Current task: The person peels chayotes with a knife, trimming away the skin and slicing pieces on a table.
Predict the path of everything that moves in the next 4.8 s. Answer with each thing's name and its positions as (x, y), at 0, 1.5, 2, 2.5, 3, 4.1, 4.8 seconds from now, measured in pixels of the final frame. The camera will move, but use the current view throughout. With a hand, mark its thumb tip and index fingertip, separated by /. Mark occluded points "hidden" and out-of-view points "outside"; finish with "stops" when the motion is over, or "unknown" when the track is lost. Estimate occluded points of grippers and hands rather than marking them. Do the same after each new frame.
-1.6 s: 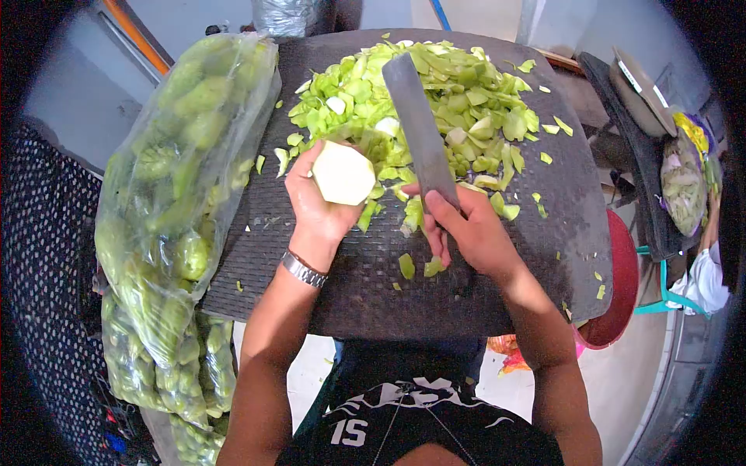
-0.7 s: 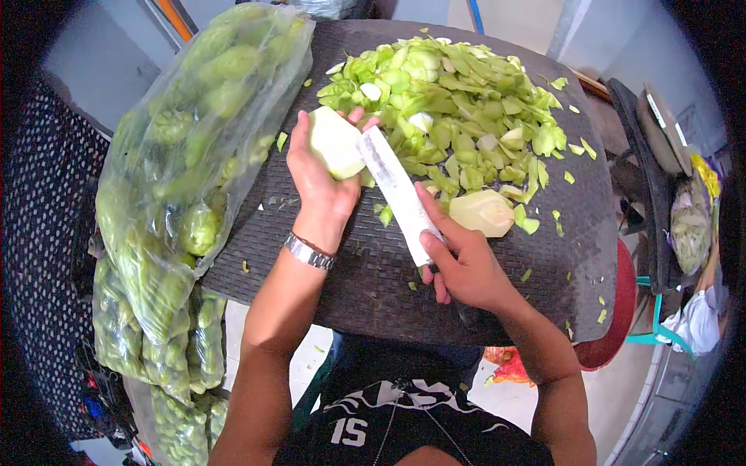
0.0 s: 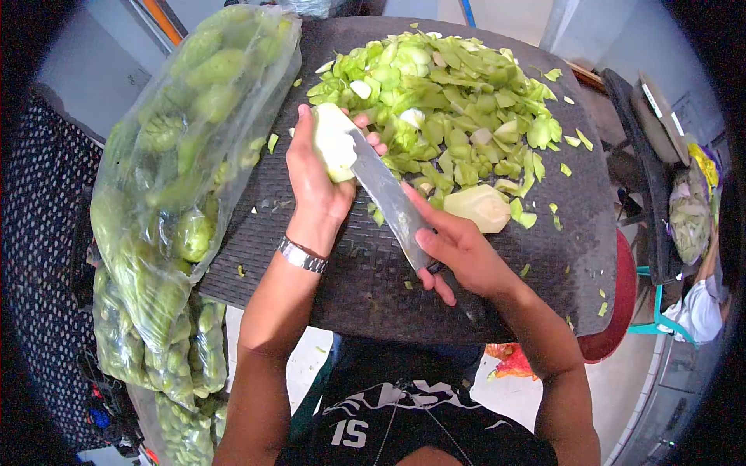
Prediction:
kitchen knife with black handle: (400, 212) (387, 202) (385, 197) (467, 134) (493, 152) (553, 125) (468, 161)
peeled chayote half: (335, 142) (339, 145) (337, 145) (357, 157) (389, 104) hidden hidden
peeled chayote half: (477, 209) (477, 209) (477, 209) (477, 209) (477, 209) (520, 216) (492, 176)
left hand: (298, 108)/(344, 113) (287, 130)/(332, 117) (280, 126)/(324, 119) (327, 120)/(352, 119) (374, 82)/(384, 76) (496, 227)/(500, 190) (487, 193)/(490, 161)
right hand: (417, 237)/(406, 191) (421, 239)/(411, 196) (413, 239)/(407, 196) (477, 184)/(473, 170) (488, 167)/(473, 174) (541, 147)/(538, 145) (493, 197)/(506, 156)

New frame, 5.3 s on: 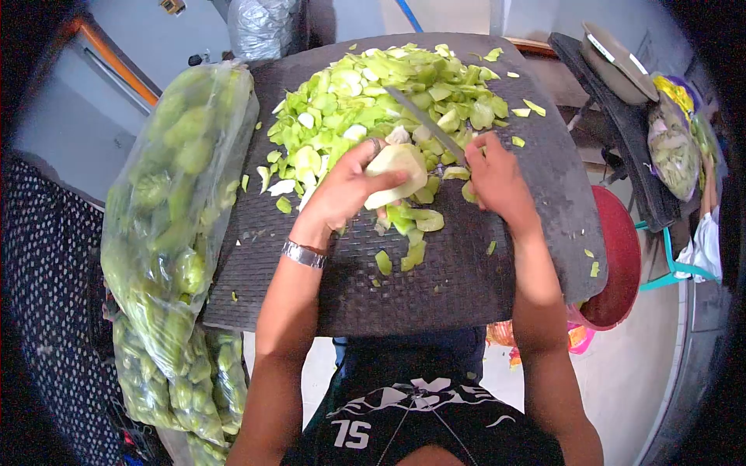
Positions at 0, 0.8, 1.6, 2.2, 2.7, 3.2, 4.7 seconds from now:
kitchen knife with black handle: (438, 133) (419, 142) (367, 191) (367, 197) (370, 199) (379, 205) (345, 193)
peeled chayote half: (396, 175) (329, 150) (289, 148) (297, 149) (296, 155) (296, 167) (282, 151)
left hand: (409, 174)/(404, 158) (295, 123)/(336, 114) (250, 127)/(292, 116) (265, 120)/(314, 113) (281, 112)/(329, 124) (299, 114)/(341, 141) (245, 138)/(288, 126)
right hand: (466, 139)/(474, 146) (428, 157)/(419, 163) (385, 216)/(373, 172) (382, 217)/(372, 176) (391, 218)/(374, 179) (402, 218)/(381, 183) (383, 224)/(368, 193)

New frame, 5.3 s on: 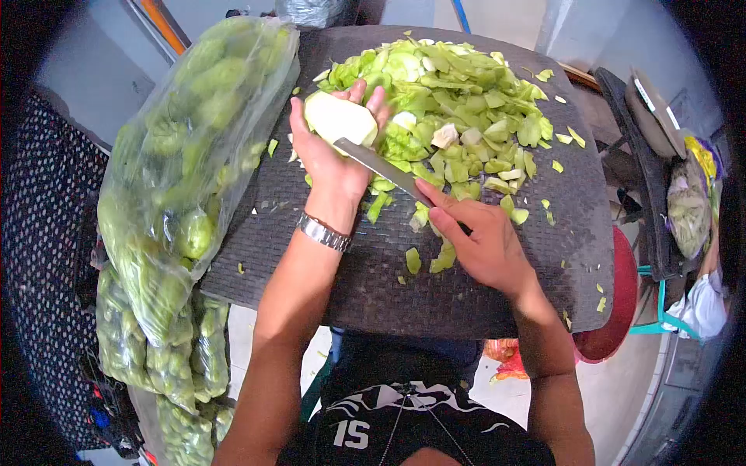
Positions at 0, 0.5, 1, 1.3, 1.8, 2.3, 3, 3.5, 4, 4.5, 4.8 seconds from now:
kitchen knife with black handle: (402, 181) (392, 178) (411, 160) (446, 143) (472, 137) (508, 141) (503, 125) (505, 152) (506, 159) (504, 153) (504, 150)
peeled chayote half: (340, 120) (345, 127) (382, 138) (404, 137) (423, 222) (447, 180) hidden hidden hidden hidden hidden
left hand: (296, 100)/(345, 93) (301, 113)/(344, 99) (367, 111)/(385, 115) (380, 120)/(391, 116) (451, 199)/(439, 165) (481, 184)/(463, 151) (569, 273)/(576, 252) (572, 390)/(599, 374) (523, 440)/(556, 421) (250, 163)/(241, 163) (197, 154)/(189, 147)
right hand: (437, 216)/(425, 183) (427, 218)/(419, 181) (443, 199)/(441, 174) (465, 179)/(460, 168) (484, 164)/(466, 169) (517, 149)/(495, 156) stops

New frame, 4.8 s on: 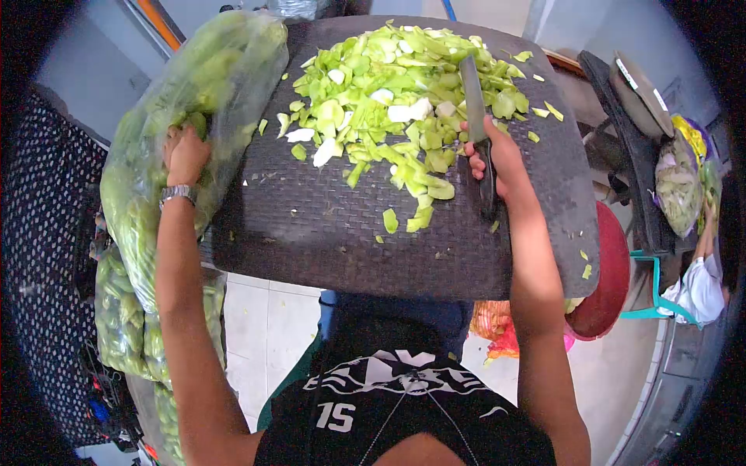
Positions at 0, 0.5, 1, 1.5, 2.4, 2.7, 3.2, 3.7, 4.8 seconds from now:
kitchen knife with black handle: (476, 119) (476, 119) (476, 120) (474, 117) (398, 134) (395, 142) (457, 81) (434, 87) (430, 122)
whole green chayote: hidden hidden (349, 108) (385, 123) (425, 128) (426, 130) (449, 180) (414, 133) (408, 138)
left hand: (193, 135)/(186, 129) (201, 176)/(186, 160) (376, 131)/(341, 107) (356, 108)/(400, 110) (423, 157)/(416, 124) (417, 174)/(416, 113) (440, 210)/(451, 159) (429, 159)/(418, 127) (427, 139)/(426, 141)
right hand: (488, 116)/(464, 128) (488, 116)/(464, 127) (488, 117)/(464, 128) (486, 114)/(463, 127) (421, 159)/(449, 97) (422, 170)/(447, 109) (474, 116)/(484, 115) (453, 125)/(467, 116) (459, 134)/(466, 133)

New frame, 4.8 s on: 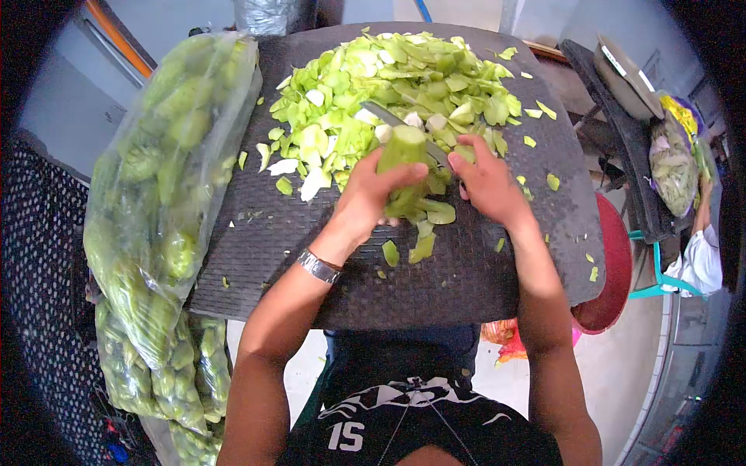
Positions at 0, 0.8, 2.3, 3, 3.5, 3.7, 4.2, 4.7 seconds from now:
kitchen knife with black handle: (422, 140) (464, 115) (371, 191) (364, 161) (368, 168) (370, 157) (380, 130) (375, 157)
whole green chayote: (403, 165) (408, 162) (396, 160) (415, 171) (412, 190) (414, 186) (410, 174) (414, 186)
left hand: (425, 167)/(422, 166) (387, 136)/(417, 136) (368, 136)/(399, 133) (385, 140)/(400, 140) (402, 150)/(420, 171) (395, 148)/(417, 163) (385, 144)/(395, 148) (387, 149)/(414, 153)
right hand: (456, 152)/(461, 147) (430, 165)/(437, 152) (399, 217)/(428, 134) (400, 197)/(427, 135) (412, 199)/(436, 150) (412, 189)/(433, 153) (415, 175)/(433, 152) (419, 201)/(426, 142)

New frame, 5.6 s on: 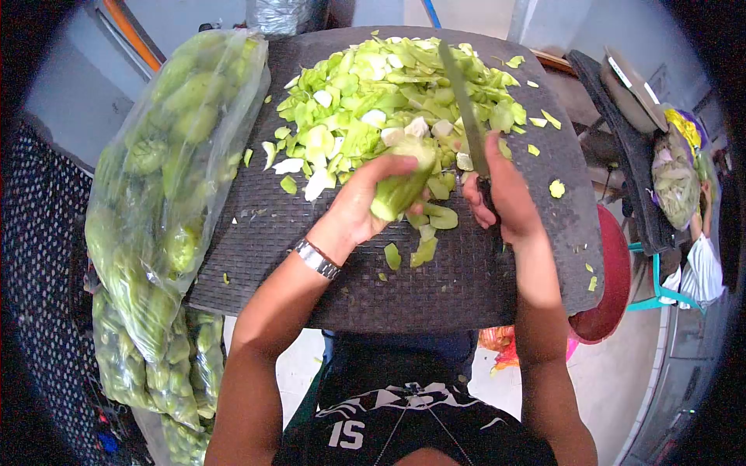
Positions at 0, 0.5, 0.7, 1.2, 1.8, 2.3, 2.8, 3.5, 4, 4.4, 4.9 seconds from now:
kitchen knife with black handle: (471, 130) (398, 163) (386, 187) (382, 208) (411, 144) (439, 114) (369, 200) (437, 105) (424, 136) (419, 151) (381, 183)
whole green chayote: (403, 178) (396, 182) (409, 172) (411, 178) (452, 233) (388, 166) (403, 168) (435, 209) (409, 168) (416, 182) (402, 160)
left hand: (404, 153)/(422, 155) (400, 191)/(414, 165) (407, 185)/(413, 160) (424, 206)/(422, 167) (447, 267)/(448, 211) (374, 127)/(403, 136) (385, 127)/(429, 141) (425, 155)/(443, 187) (365, 132)/(418, 138) (387, 144)/(434, 158) (366, 138)/(403, 134)
right hand: (493, 133)/(454, 150) (429, 194)/(446, 135) (420, 219)/(436, 140) (416, 233)/(435, 153) (450, 171)/(448, 154) (462, 151)/(476, 144) (402, 230)/(434, 142) (459, 156)/(468, 147) (414, 195)/(429, 174) (437, 208)/(448, 143) (411, 233)/(436, 134)

